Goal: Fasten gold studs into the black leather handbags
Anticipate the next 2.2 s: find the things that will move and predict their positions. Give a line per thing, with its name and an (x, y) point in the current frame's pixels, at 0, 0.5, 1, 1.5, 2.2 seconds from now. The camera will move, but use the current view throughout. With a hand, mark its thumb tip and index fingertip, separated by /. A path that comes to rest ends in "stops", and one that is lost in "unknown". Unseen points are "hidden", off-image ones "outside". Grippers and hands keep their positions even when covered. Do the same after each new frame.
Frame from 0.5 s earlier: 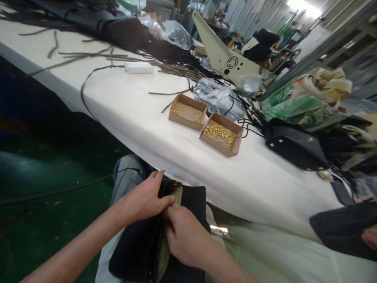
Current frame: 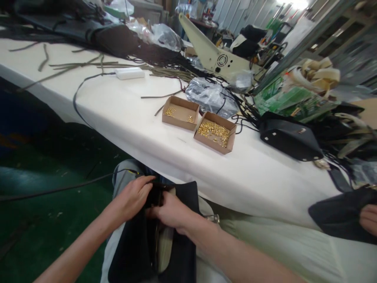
black leather handbag with gold clasp: (156, 236) (177, 222) (185, 216) (186, 210) (187, 213)
left hand: (153, 182)/(156, 177) (131, 217)/(144, 204) (143, 203)/(149, 205) (146, 204)/(143, 208) (146, 211)/(153, 201)
right hand: (150, 214)/(148, 203) (169, 217)/(154, 203) (161, 213)/(164, 217) (171, 216)/(167, 220) (173, 221)/(164, 223)

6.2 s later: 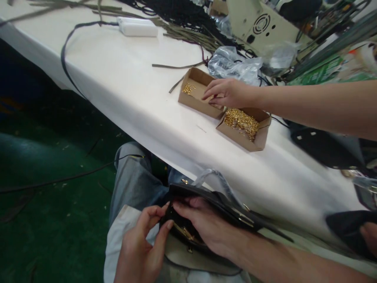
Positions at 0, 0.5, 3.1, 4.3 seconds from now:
black leather handbag with gold clasp: (206, 232) (207, 221) (203, 232) (198, 232)
left hand: (168, 221)/(162, 216) (167, 212)/(164, 206) (172, 218)/(175, 223) (171, 225)/(181, 227)
right hand: (172, 204)/(169, 206) (173, 198)/(172, 208) (188, 233)/(183, 238) (186, 226)/(183, 230)

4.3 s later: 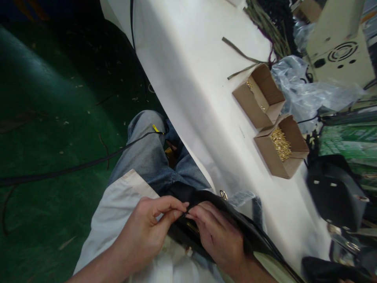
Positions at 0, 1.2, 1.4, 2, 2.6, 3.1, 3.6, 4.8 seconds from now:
black leather handbag with gold clasp: (206, 226) (227, 234) (229, 233) (227, 227) (222, 216) (236, 237) (227, 229) (232, 231)
left hand: (181, 209)/(191, 215) (194, 233)/(202, 217) (193, 226)/(200, 214) (203, 213)/(209, 206) (210, 214)/(210, 208) (218, 215)/(217, 210) (200, 219)/(207, 209) (199, 228)/(211, 220)
right hand: (194, 215)/(187, 217) (215, 235)/(210, 223) (211, 232)/(219, 229) (212, 211)/(216, 220) (222, 212)/(219, 216) (225, 215)/(217, 199) (215, 213)/(204, 208) (215, 217)/(207, 209)

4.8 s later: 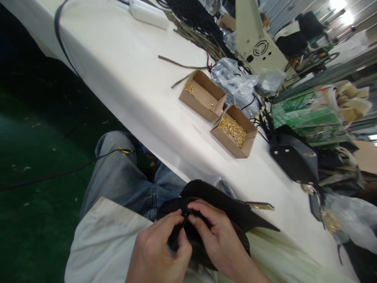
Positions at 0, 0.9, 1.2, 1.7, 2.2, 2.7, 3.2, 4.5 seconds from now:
black leather handbag with gold clasp: (206, 222) (204, 214) (203, 215) (201, 214) (201, 209) (199, 211) stops
left hand: (176, 231)/(184, 219) (175, 223)/(183, 226) (176, 221)/(184, 224) (174, 215)/(181, 225) (172, 206)/(173, 217) (170, 205)/(173, 213) (168, 210)/(170, 217) (168, 202)/(167, 208)
right hand: (191, 214)/(183, 209) (195, 216)/(186, 208) (196, 216)/(188, 207) (195, 215)/(185, 209) (188, 211)/(179, 203) (183, 210)/(175, 202) (184, 211)/(176, 202) (179, 203)/(173, 195)

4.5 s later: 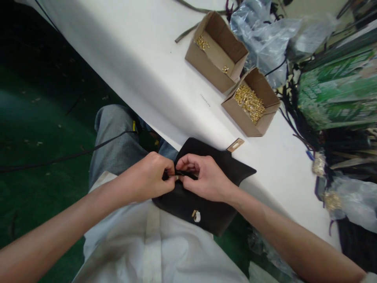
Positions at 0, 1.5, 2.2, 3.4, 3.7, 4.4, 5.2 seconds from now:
black leather handbag with gold clasp: (201, 189) (201, 192) (200, 193) (196, 194) (195, 197) stops
right hand: (182, 180)/(176, 173) (184, 179)/(178, 169) (184, 180)/(183, 173) (182, 178)/(177, 170) (180, 181)/(173, 171) (180, 183)/(172, 177) (183, 186)/(171, 182)

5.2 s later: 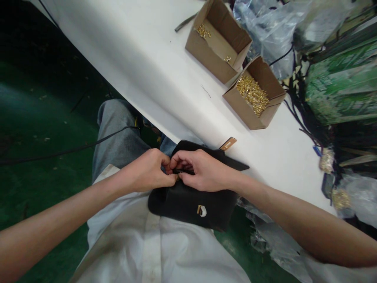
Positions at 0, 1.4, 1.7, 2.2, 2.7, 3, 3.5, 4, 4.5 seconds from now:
black leather handbag with gold clasp: (196, 189) (195, 189) (195, 187) (196, 193) (197, 194) (197, 194) (197, 194) (196, 191) (196, 199)
left hand: (175, 177)/(167, 180) (172, 174)/(166, 180) (172, 173)/(163, 177) (172, 170)/(165, 178) (170, 171)/(165, 177) (169, 170)/(163, 175) (167, 179)/(161, 186) (165, 199)/(165, 210) (169, 198)/(170, 209)
right hand: (183, 177)/(171, 173) (181, 176)/(174, 172) (180, 174)/(176, 170) (180, 176)/(173, 166) (176, 173)/(171, 164) (174, 171)/(169, 164) (178, 178)/(173, 169) (182, 198)/(180, 204) (180, 204)/(176, 200)

